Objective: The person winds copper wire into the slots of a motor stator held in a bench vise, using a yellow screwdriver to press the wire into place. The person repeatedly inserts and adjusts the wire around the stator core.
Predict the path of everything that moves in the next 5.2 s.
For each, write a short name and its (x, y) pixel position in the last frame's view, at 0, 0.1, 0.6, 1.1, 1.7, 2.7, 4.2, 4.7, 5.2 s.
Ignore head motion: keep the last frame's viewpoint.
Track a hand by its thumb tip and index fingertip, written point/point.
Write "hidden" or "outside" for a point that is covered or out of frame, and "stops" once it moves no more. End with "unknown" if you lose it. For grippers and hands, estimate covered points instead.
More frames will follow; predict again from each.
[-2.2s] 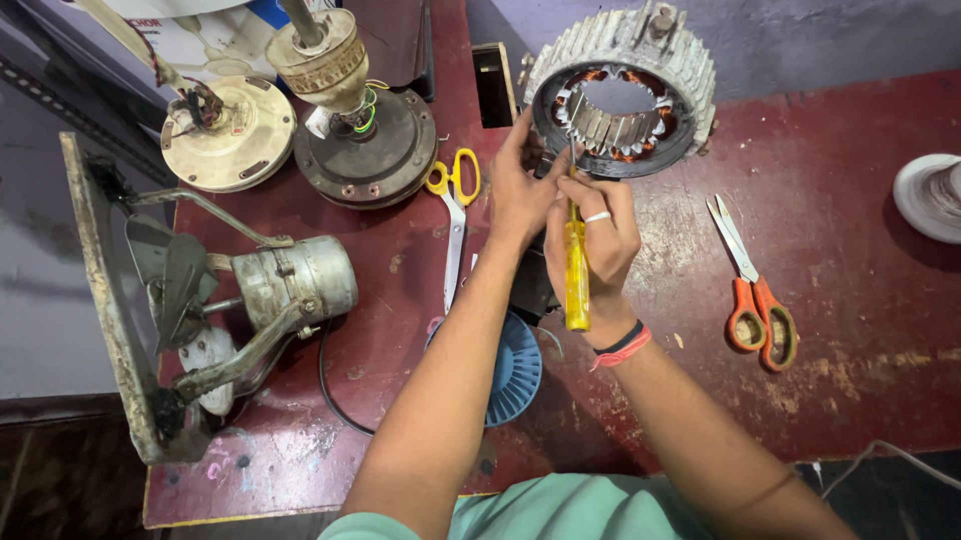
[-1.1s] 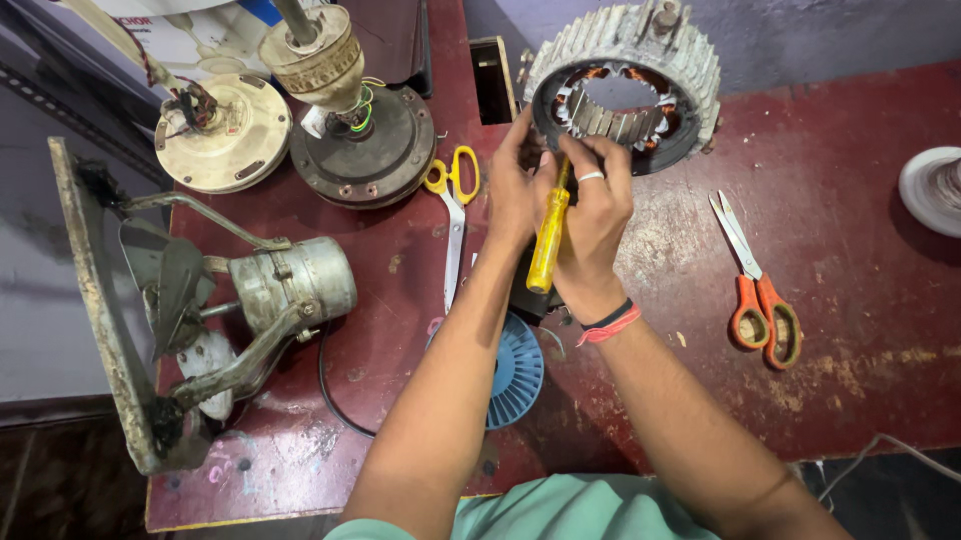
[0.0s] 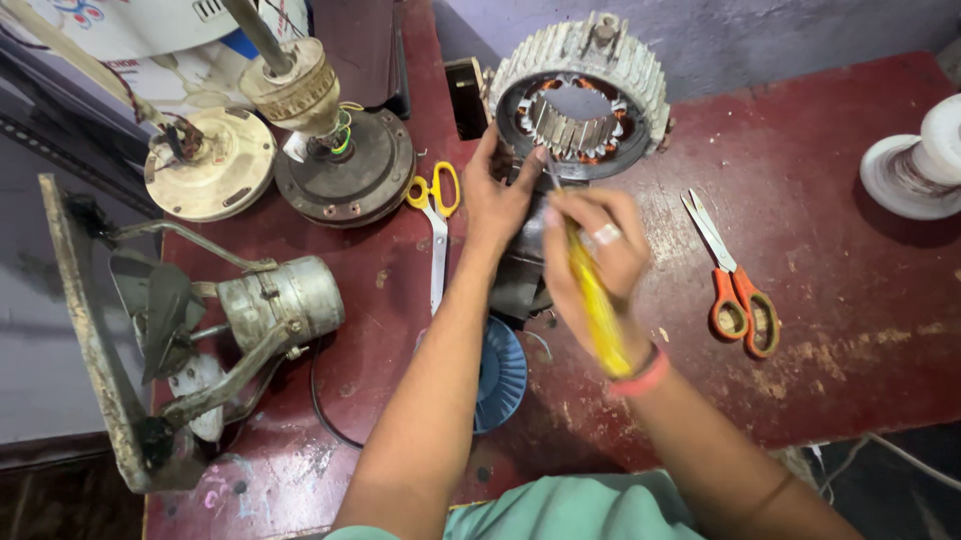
yellow screwdriver: (587, 280) (669, 341) (739, 313) (708, 318) (720, 315) (674, 322) stops
ribbed motor stator: (580, 99) (580, 99) (578, 98) (578, 101) (597, 120) (592, 114) (567, 141) stops
dark metal bench vise: (522, 270) (522, 270) (577, 238) (569, 230) (562, 223) (537, 215) (584, 246) stops
left hand: (544, 151)/(520, 119) (547, 150)/(518, 116) (586, 235)/(482, 150) (568, 234)/(511, 175) (531, 233)/(544, 129) (531, 198)/(527, 119) (524, 246)/(512, 248) (582, 222)/(583, 204) (577, 220)/(571, 205)
right hand: (555, 214)/(557, 200) (616, 264)/(618, 254) (705, 309)/(712, 305) (678, 309)/(695, 311) (686, 306)/(695, 303) (624, 199)/(633, 165) (621, 202)/(647, 93) (604, 199)/(587, 136) (584, 203)/(584, 141)

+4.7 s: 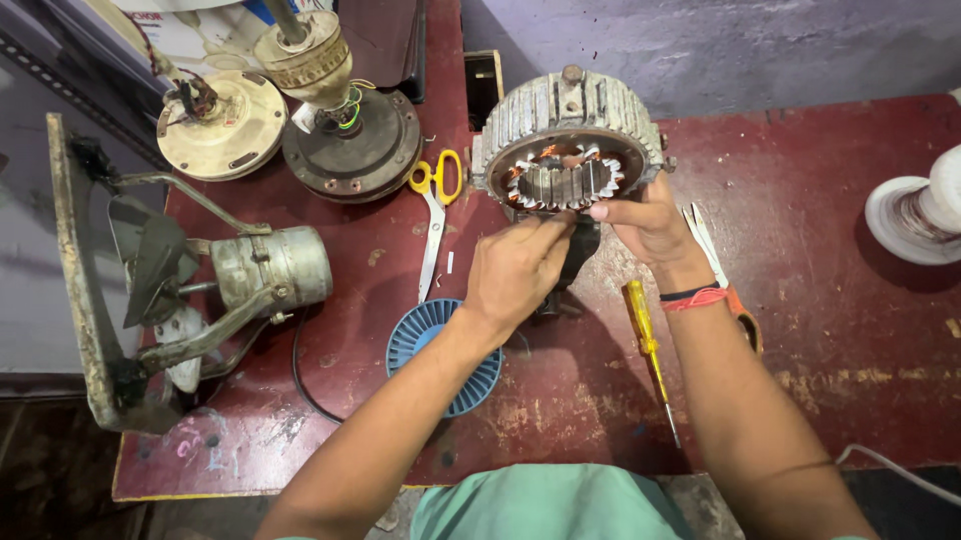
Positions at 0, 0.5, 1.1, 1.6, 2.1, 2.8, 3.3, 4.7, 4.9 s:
ribbed motor stator: (568, 145) (570, 147) (570, 148) (568, 149) (570, 151) (569, 140) (571, 99) (573, 124) (573, 124)
dark metal bench vise: (574, 258) (574, 258) (574, 258) (574, 258) (574, 258) (553, 234) (561, 216) (554, 235) (554, 235)
thin copper wire: hidden hidden hidden hidden hidden hidden hidden (527, 254) (548, 225)
left hand: (569, 233)/(573, 215) (565, 230)/(560, 215) (556, 234)/(557, 217) (556, 235)/(538, 225) (452, 214)/(455, 219) (511, 201)/(529, 195) (506, 187)/(521, 194) (517, 265)/(509, 259) (511, 222)/(503, 220)
right hand: (595, 212)/(587, 147) (575, 214)/(584, 152) (575, 219)/(576, 167) (580, 225)/(581, 157) (580, 257)/(632, 180) (526, 230)/(573, 182) (563, 219)/(615, 158) (536, 237)/(533, 237) (581, 221)/(573, 230)

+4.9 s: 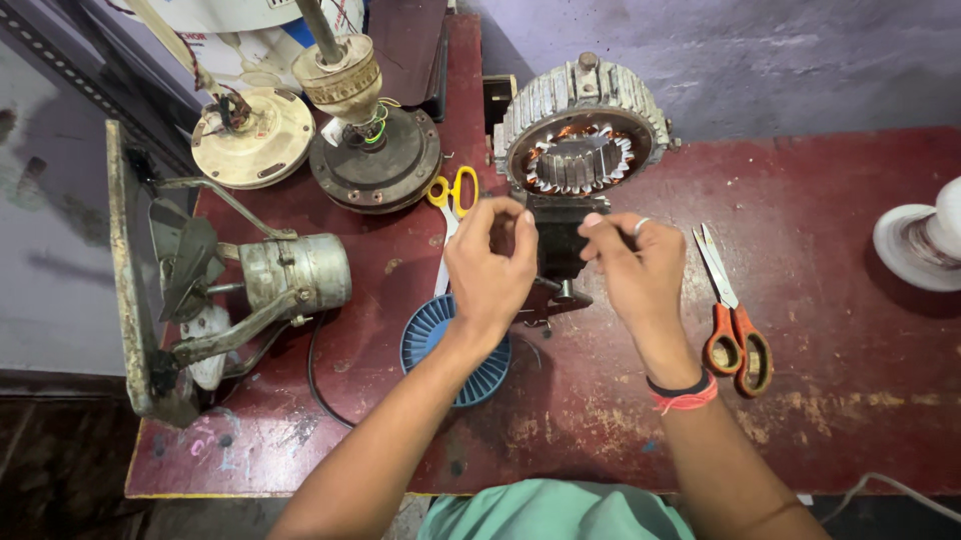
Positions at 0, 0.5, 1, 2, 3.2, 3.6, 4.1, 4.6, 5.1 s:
thin copper wire: (559, 222) (599, 192) (590, 176) (571, 191) (572, 192) (568, 195) (578, 184) (568, 199) (583, 192)
left hand: (523, 217)/(515, 216) (481, 89)/(536, 106) (500, 96)/(540, 102) (499, 99)/(547, 109) stops
right hand: (591, 219)/(583, 229) (608, 188)/(605, 203) (601, 179)/(592, 197) (570, 201)/(578, 188) (572, 202)/(575, 191) (569, 201)/(573, 195) (581, 183)/(579, 200) (573, 202)/(580, 219) (583, 193)/(578, 210)

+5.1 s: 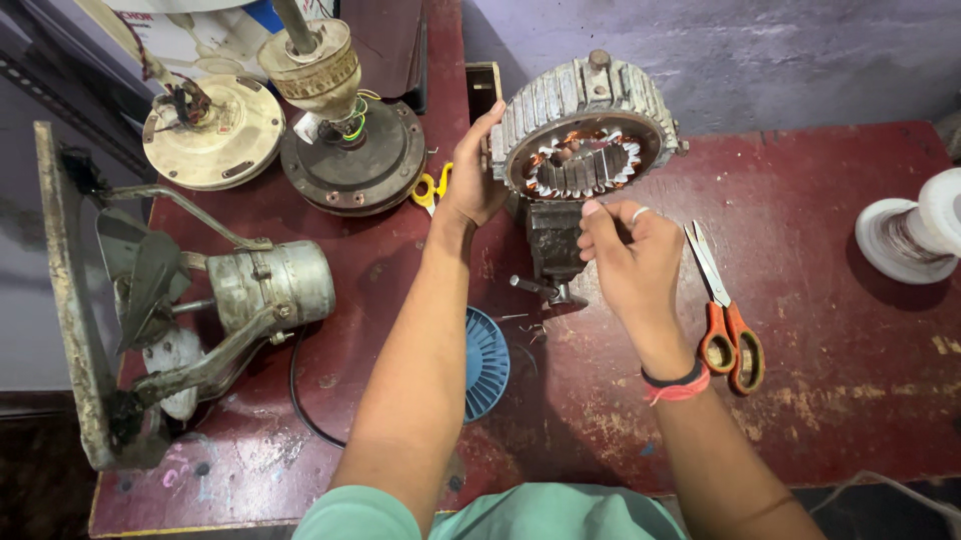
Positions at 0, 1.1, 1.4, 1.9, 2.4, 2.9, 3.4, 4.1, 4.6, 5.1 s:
thin copper wire: (587, 201) (617, 246) (593, 279) (592, 229) (575, 238) hidden hidden hidden hidden (596, 277)
left hand: (496, 105)/(539, 113) (522, 146)/(524, 195) (594, 218)/(595, 249) (604, 236)/(605, 266) (605, 252)/(609, 281) (592, 407)/(579, 433) (617, 245)/(579, 242) (585, 465)/(580, 465) (592, 219)/(587, 203) (592, 239)/(615, 210)
right hand: (589, 203)/(583, 220) (622, 304)/(631, 311) (600, 318)/(611, 310) (638, 187)/(630, 112) (595, 202)/(603, 142) (594, 207)/(601, 139) (600, 208)/(606, 143) (603, 213)/(609, 150) (600, 215)/(603, 152) (604, 284)/(621, 265)

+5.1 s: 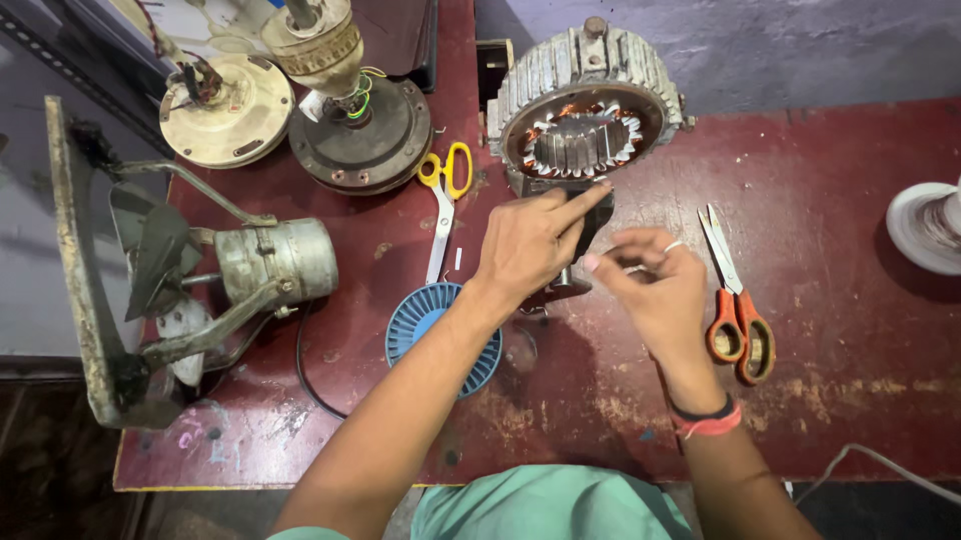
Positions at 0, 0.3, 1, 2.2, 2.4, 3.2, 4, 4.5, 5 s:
thin copper wire: (586, 255) (590, 274) (582, 180) (574, 166) (570, 160) (576, 187) (589, 182) (588, 181) (602, 195)
left hand: (582, 216)/(605, 185) (580, 221)/(605, 191) (573, 190)/(563, 182) (463, 160)/(473, 166) (438, 71)/(494, 91) (499, 77)/(540, 84) (475, 73)/(550, 90) (479, 76)/(550, 89) (483, 75)/(551, 88)
right hand: (595, 263)/(614, 244) (594, 280)/(598, 266) (592, 175)/(595, 170) (579, 174)/(582, 153) (575, 165)/(579, 151) (576, 190)/(586, 174) (591, 187)/(600, 177) (590, 185)/(598, 176) (603, 201)/(611, 192)

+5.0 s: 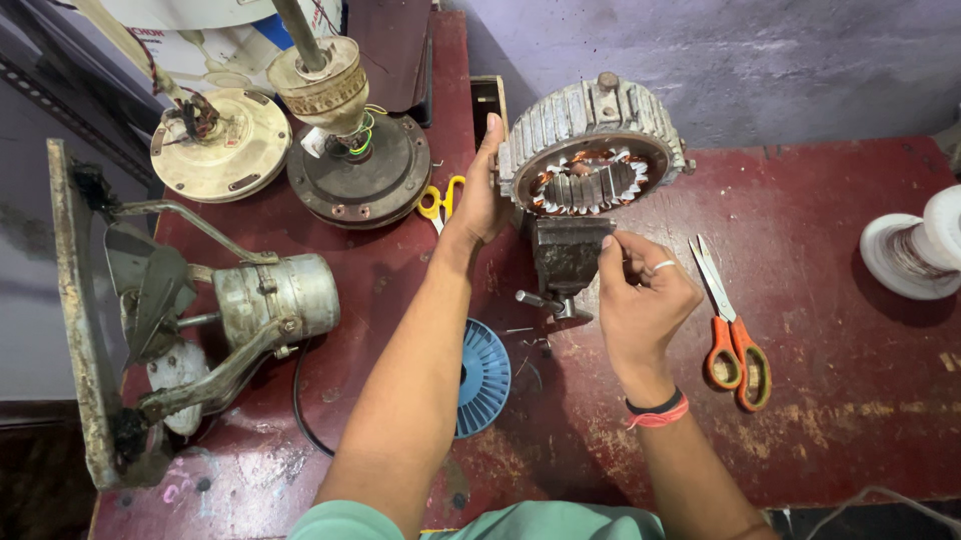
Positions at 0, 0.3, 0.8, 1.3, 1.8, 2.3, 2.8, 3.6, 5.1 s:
thin copper wire: (608, 233) (610, 238) (611, 230) (612, 222) (613, 213) (598, 266) (604, 268) (578, 281) (596, 254)
left hand: (490, 118)/(554, 131) (495, 135)/(534, 137) (502, 199)/(526, 155) (554, 227)/(558, 172) (581, 216)/(569, 164) (581, 218)/(573, 170) (582, 223)/(573, 171) stops
right hand: (612, 239)/(618, 230) (616, 244)/(621, 238) (613, 203)/(667, 121) (586, 213)/(594, 157) (619, 208)/(648, 199) (592, 322)/(592, 323) (611, 298)/(622, 282) (591, 378)/(605, 375) (626, 223)/(646, 203)

